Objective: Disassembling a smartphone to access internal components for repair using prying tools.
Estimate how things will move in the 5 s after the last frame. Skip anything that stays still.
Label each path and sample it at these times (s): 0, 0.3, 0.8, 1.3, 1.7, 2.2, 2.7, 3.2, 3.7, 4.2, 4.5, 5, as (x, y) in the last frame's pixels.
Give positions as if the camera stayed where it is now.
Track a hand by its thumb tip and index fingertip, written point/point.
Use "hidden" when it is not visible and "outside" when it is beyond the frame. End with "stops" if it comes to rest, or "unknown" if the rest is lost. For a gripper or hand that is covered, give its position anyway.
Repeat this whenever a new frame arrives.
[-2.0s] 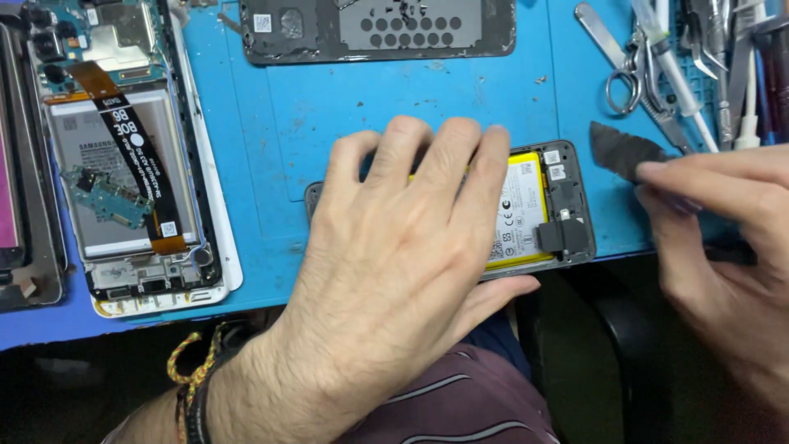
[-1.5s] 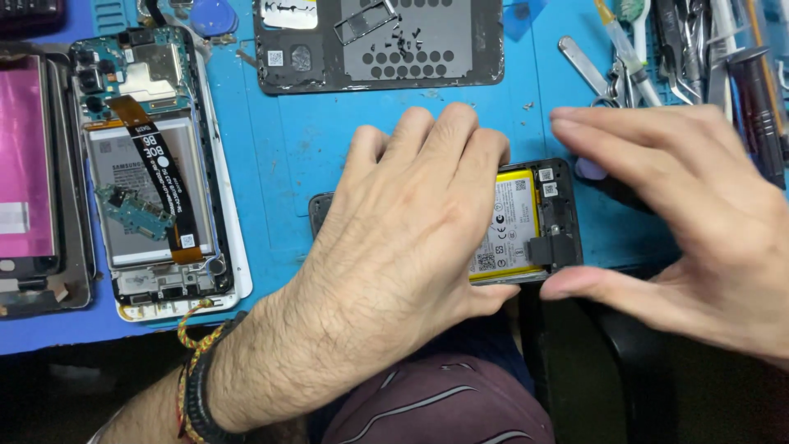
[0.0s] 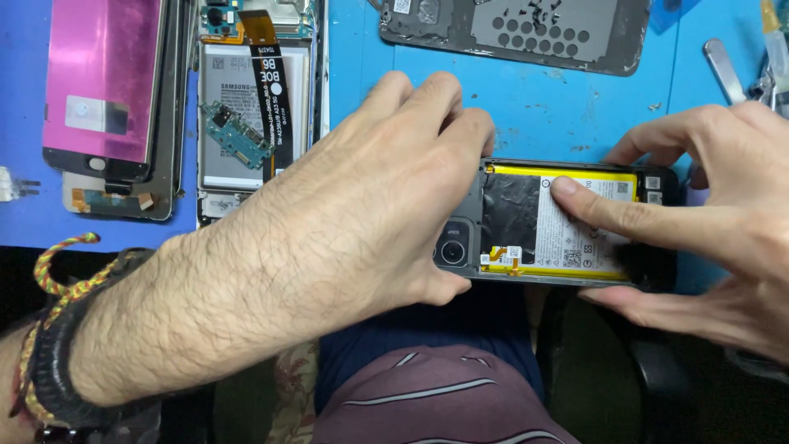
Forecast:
smartphone body with yellow-edged battery: (524, 222) (527, 218) (601, 160) (667, 153) (658, 170) (634, 166) (539, 153) (506, 153) (509, 151) (499, 146) (512, 147) (547, 140)
black plastic phone midframe: (524, 222) (527, 218) (599, 163) (660, 164) (650, 184) (623, 205) (555, 173) (530, 173) (535, 177) (528, 188) (527, 195) (556, 176)
orange flex cable with side button: (505, 261) (506, 259) hidden hidden hidden hidden hidden hidden hidden hidden hidden (513, 207)
left hand: (449, 286)/(458, 166) (449, 280)/(478, 149) (580, 196)/(636, 37) (717, 147)/(761, 111) (667, 191)/(699, 159) (609, 191)/(639, 164) (440, 199)/(410, 136) (400, 190)/(378, 128) (384, 202)/(364, 137) (395, 214)/(355, 162) (384, 208)/(359, 169) (437, 221)/(434, 114)
right hand: (612, 288)/(562, 200) (612, 283)/(567, 191) (634, 199)/(687, 153) (731, 210)/outside (730, 219)/outside (698, 223)/(724, 186) (678, 201)/(690, 162) (663, 191)/(672, 155) (649, 181)/(671, 153) (635, 171)/(663, 149) (645, 196)/(668, 178) (650, 171)/(638, 164)

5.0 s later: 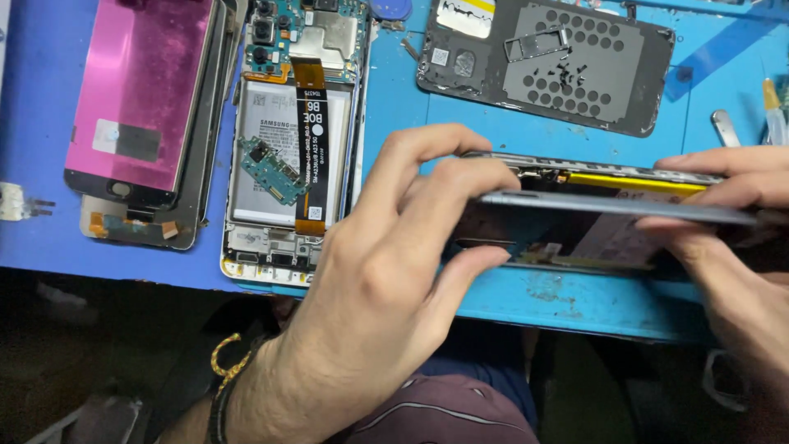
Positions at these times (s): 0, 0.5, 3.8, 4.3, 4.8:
smartphone body with yellow-edged battery: (579, 197) (591, 245) (574, 224) stops
black plastic phone midframe: (586, 229) (602, 256) (521, 309) (528, 312) (605, 370)
orange flex cable with side button: (542, 253) (545, 284) hidden hidden (558, 262)
left hand: (489, 262)/(509, 177) (511, 314)/(524, 201) (468, 315)/(472, 324) (468, 315)/(474, 323) (481, 341)/(475, 339)
right hand: (664, 231)/(652, 223) (653, 241)/(645, 203) (556, 272)/(544, 267) unknown

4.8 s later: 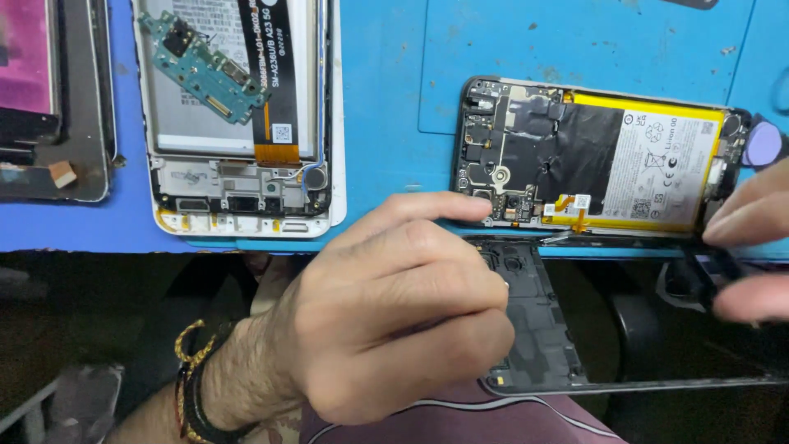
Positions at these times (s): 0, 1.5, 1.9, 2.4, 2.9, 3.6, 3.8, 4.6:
black plastic phone midframe: (604, 316) (609, 327) (615, 344) (611, 335) (616, 331) (618, 332) (621, 336) (637, 350)
left hand: (505, 343)/(496, 341) (502, 366)/(467, 369) (509, 377)/(463, 386) (521, 357)/(476, 386) (507, 364)/(465, 388) (505, 360)/(475, 383) (502, 365)/(471, 386) (503, 379)/(487, 381)
right hand: (724, 297)/(715, 241) (666, 240)/(645, 234) (659, 239)/(642, 230) (605, 285)/(595, 258) (656, 246)/(629, 222) (664, 235)/(640, 231) (678, 229)/(643, 233) (696, 214)/(681, 256)

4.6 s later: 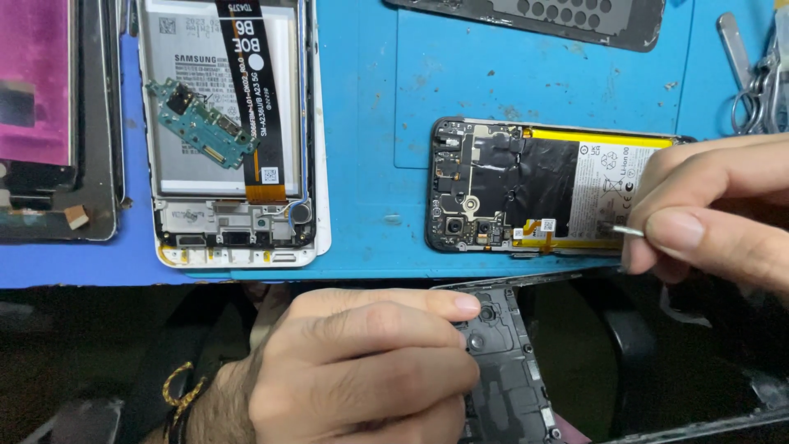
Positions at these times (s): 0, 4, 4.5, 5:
black plastic phone midframe: (589, 364) (594, 373) stops
orange flex cable with side button: (538, 233) hidden hidden (544, 216)
left hand: (472, 395)/(456, 397) (495, 400)/(478, 408) (496, 401)/(485, 404) (501, 403)/(479, 415)

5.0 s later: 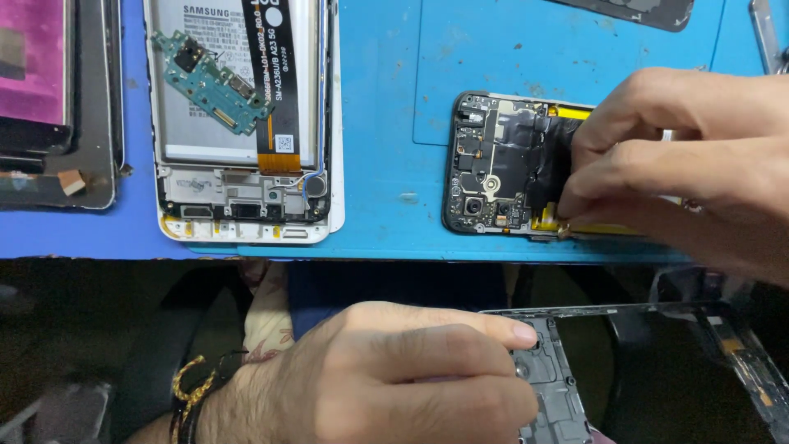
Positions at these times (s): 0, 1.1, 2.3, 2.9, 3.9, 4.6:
black plastic phone midframe: (623, 388) (622, 389) (629, 346) (633, 351) (641, 349) (637, 354)
orange flex cable with side button: (555, 223) (674, 198) (731, 262) (741, 231) (785, 225) outside
left hand: (522, 414)/(500, 426) (501, 424)/(484, 421) (496, 384)/(499, 376) (496, 388)/(504, 374) (510, 391)/(509, 371) (509, 399)/(513, 375)
right hand: (591, 212)/(586, 218) (726, 231)/(682, 231) (703, 320)/(745, 317) (690, 254)/(708, 252) (724, 253)/(685, 197) (714, 168)/(682, 72)

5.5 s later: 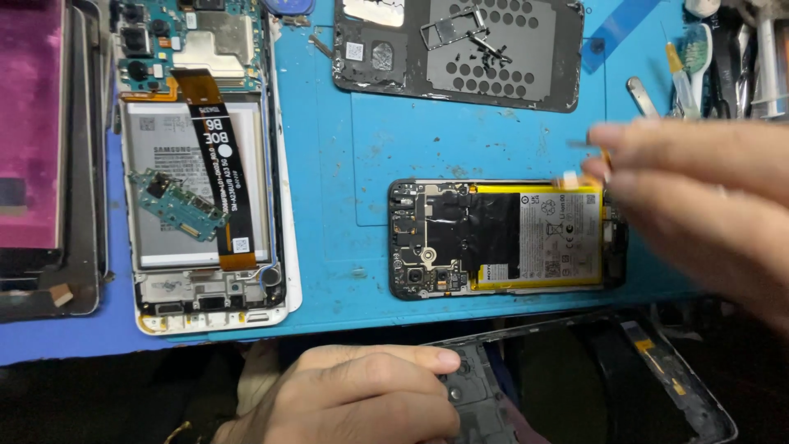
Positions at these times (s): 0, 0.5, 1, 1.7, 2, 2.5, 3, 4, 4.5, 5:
smartphone body with yellow-edged battery: (508, 238) (508, 238) (508, 238) (508, 238) (508, 238) (508, 238) (508, 238) (508, 238) (526, 255) (528, 253)
black plastic phone midframe: (555, 392) (557, 412) (555, 422) (461, 386) (462, 354) (493, 298) (508, 277) (477, 62) (481, 99) (481, 99)
orange flex cable with side button: (587, 170) (481, 45) (490, 53) (502, 63) (507, 68) stops
left hand: outside/(445, 427) outside outside (384, 363)/(375, 406) (360, 342)/(348, 341) (357, 305)/(354, 317) (363, 312)/(360, 315) (448, 335)/(426, 255) (470, 328)/(474, 198) (434, 273)/(464, 259)
right hand: (612, 202)/(624, 194) (553, 21)/(547, 36) (626, 97)/(648, 100) (668, 237)/(646, 196) (656, 211)/(634, 203) (635, 221)/(635, 205) (582, 339)/(575, 160) (576, 113)/(576, 107) (676, 236)/(681, 173) (653, 309)/(663, 222)

